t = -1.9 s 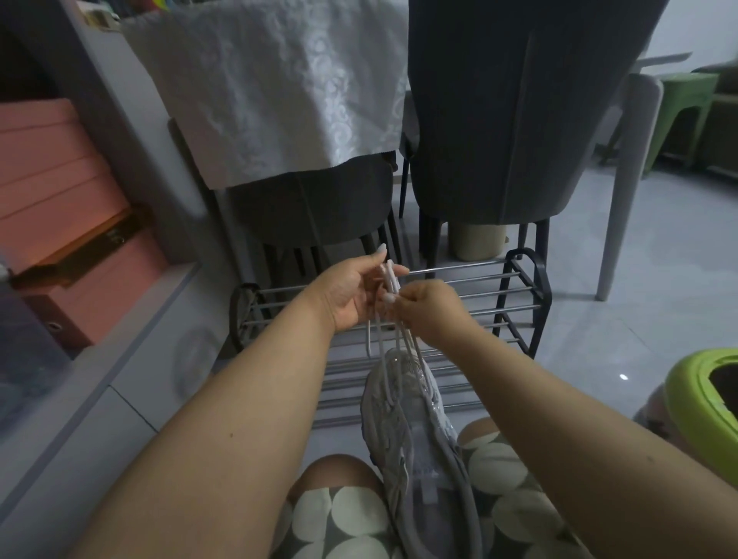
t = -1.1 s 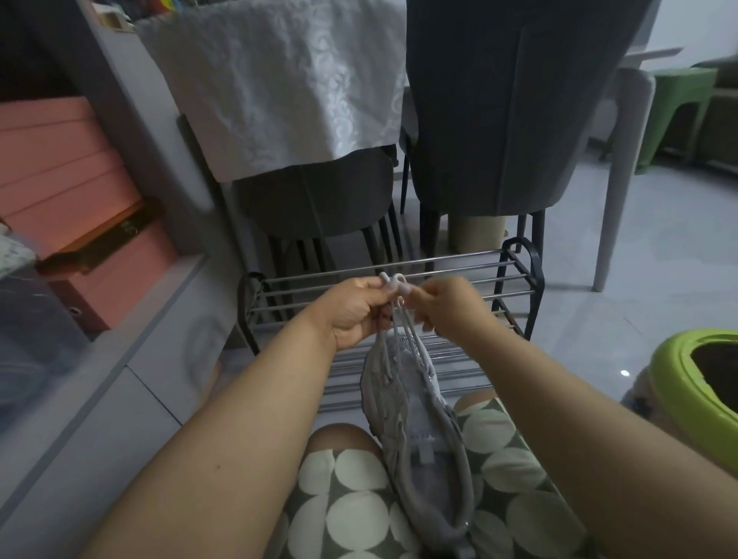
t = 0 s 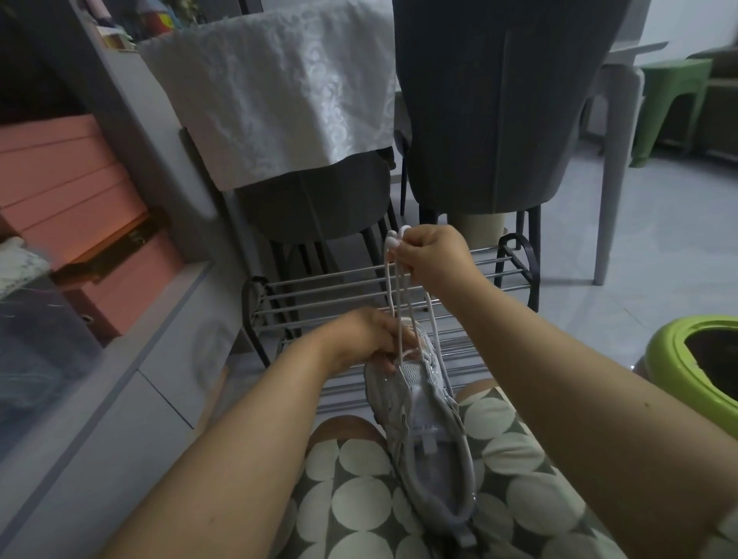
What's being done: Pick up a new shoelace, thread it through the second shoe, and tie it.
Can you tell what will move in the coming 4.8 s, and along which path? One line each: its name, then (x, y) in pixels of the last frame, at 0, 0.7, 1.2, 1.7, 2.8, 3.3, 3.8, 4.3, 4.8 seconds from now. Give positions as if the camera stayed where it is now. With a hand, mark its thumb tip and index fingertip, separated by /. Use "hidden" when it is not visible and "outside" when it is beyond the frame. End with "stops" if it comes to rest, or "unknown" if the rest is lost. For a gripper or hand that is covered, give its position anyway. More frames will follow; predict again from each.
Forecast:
white shoelace: (404, 294) (415, 301) (420, 300) (367, 256) (395, 353) (391, 359) stops
left hand: (388, 349)/(413, 349) (384, 290)/(386, 310) (362, 294)/(367, 311) (330, 345)/(342, 365) (383, 381)/(382, 376) (384, 382)/(386, 381) (387, 382)/(392, 378) (387, 378)/(389, 377) (398, 368)/(394, 384)
right hand: (388, 237)/(388, 259) (396, 223)/(398, 249) (374, 214)/(372, 242) (380, 212)/(374, 235) (410, 330)/(420, 376) (406, 343)/(429, 385) (408, 340)/(421, 385) (410, 336)/(406, 380) (409, 339)/(402, 380)

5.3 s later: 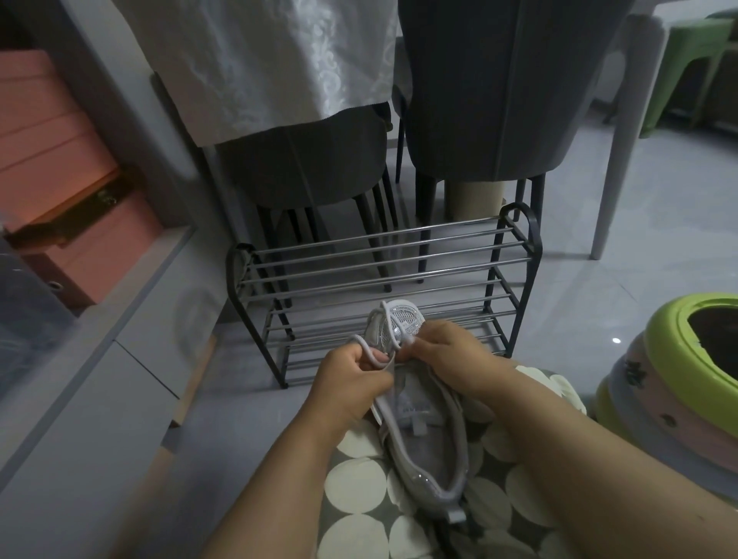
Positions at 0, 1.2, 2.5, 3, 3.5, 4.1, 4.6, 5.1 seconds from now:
white shoelace: (389, 341) (390, 339) (407, 349) (414, 353) (418, 352) (417, 361) (411, 342) (414, 305)
left hand: (389, 378)/(390, 363) (307, 323)/(306, 329) (366, 342)/(355, 340) (385, 349)/(383, 345) (392, 386)/(396, 348) (390, 378)/(387, 348) (407, 366)/(396, 334) (428, 230)/(440, 263)
right hand: (399, 334)/(406, 366) (421, 316)/(457, 340) (461, 289)/(447, 313) (439, 362)/(462, 369) (452, 363)/(478, 369) (434, 320)/(458, 332) (413, 290)/(427, 298) (430, 284)/(420, 253)

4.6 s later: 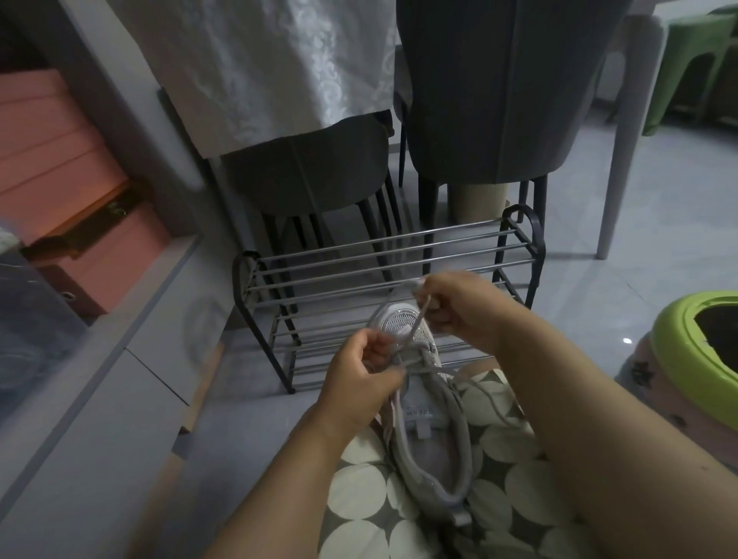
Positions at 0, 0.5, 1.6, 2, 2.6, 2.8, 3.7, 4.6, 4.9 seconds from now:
white shoelace: (414, 346) (416, 309) (429, 355) (431, 353) (430, 353) (430, 354) (430, 355) (425, 356) (413, 347)
left hand: (410, 369)/(400, 338) (428, 235)/(440, 267) (408, 276)/(407, 289) (415, 350)/(413, 370) (419, 352)/(417, 366) (414, 344)/(414, 375) (399, 309)/(432, 356) (408, 348)/(414, 354) (315, 275)/(330, 269)
right hand: (415, 294)/(429, 302) (431, 288)/(421, 258) (468, 328)/(465, 315) (447, 345)/(447, 331) (443, 353)/(444, 342) (443, 356)/(444, 345) (427, 366)/(431, 355) (433, 364)/(430, 353) (433, 328)/(437, 333)

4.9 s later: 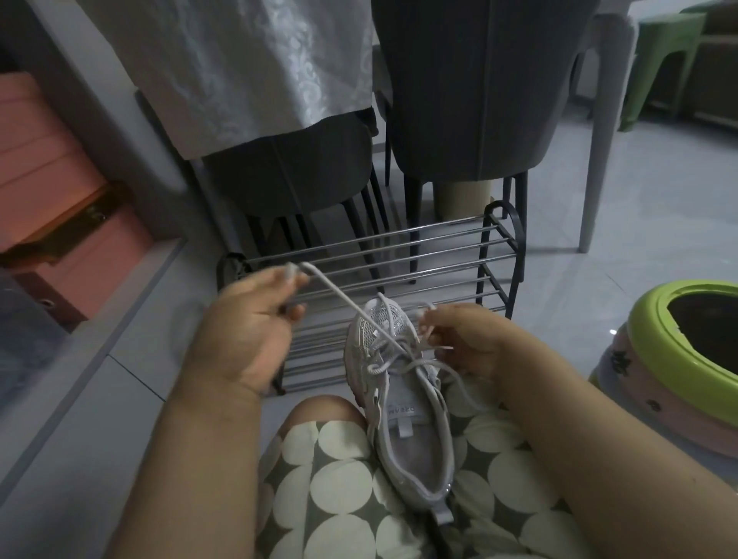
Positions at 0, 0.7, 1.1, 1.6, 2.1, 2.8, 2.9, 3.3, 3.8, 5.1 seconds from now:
white shoelace: (392, 342) (418, 345) (406, 354) (406, 355) (408, 354) (396, 360) (394, 361) (400, 365) (403, 359) (403, 355)
left hand: (293, 274)/(306, 268) (413, 352)/(405, 353) (359, 316)/(371, 338) (376, 349)/(366, 364) (401, 353)/(390, 364) (334, 354)/(322, 367) (323, 356)/(311, 366) (400, 373)/(386, 383) (389, 365)/(382, 372) (391, 386)/(384, 383)
right hand: (413, 323)/(418, 328) (450, 280)/(437, 294) (437, 289)/(442, 297) (412, 333)/(423, 343) (408, 331)/(410, 334) (424, 354)/(421, 346) (423, 354)/(419, 347) (404, 359)/(428, 365) (433, 359)/(434, 362) (396, 327)/(413, 336)

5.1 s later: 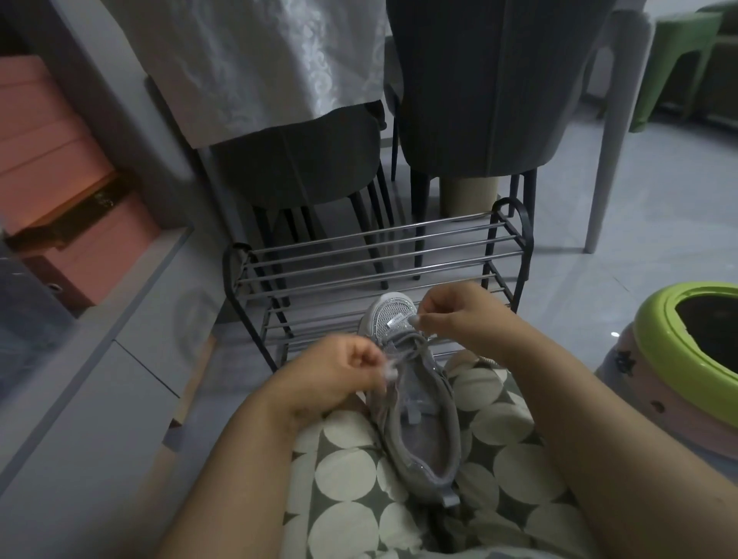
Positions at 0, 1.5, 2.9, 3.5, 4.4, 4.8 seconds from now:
white shoelace: (411, 347) (355, 331) (378, 346) (378, 342) (370, 343) (407, 343)
left hand: (398, 378)/(391, 374) (324, 291)/(347, 309) (387, 361)/(385, 363) (392, 345)/(389, 361) (387, 379)/(381, 356) (384, 379)/(378, 352)
right hand: (405, 319)/(421, 328) (366, 360)/(371, 360) (402, 368)/(387, 363) (403, 359)/(395, 362) (386, 343)/(391, 349) (464, 271)/(473, 271)

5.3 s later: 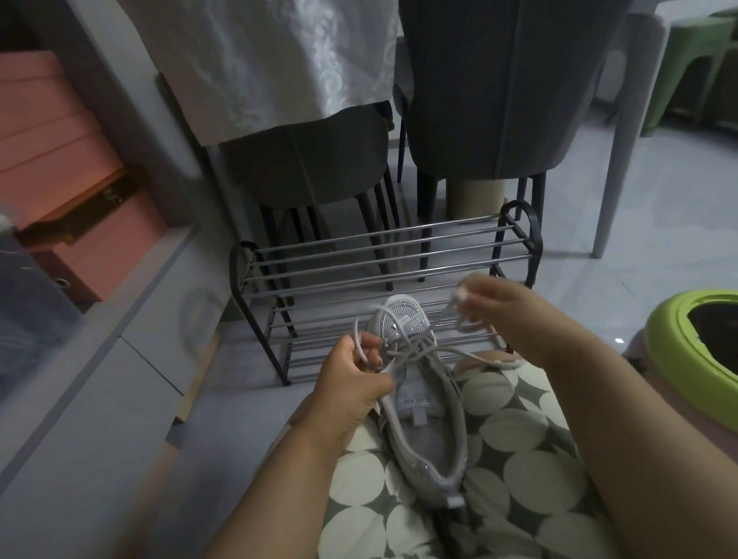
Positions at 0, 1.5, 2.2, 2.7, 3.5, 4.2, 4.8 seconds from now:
white shoelace: (412, 346) (440, 319) (450, 315) (424, 307) (429, 346) stops
left hand: (391, 379)/(386, 345) (407, 345)/(405, 330) (486, 351)/(486, 360) (399, 273)/(417, 285) (431, 377)/(426, 363) (422, 366)/(433, 365) (430, 364)/(432, 372)
right hand: (451, 293)/(452, 311) (455, 281)/(457, 300) (463, 236)/(451, 253) (438, 338)/(440, 352) (432, 354)/(442, 351) (421, 348)/(441, 358) (443, 381)/(433, 363)

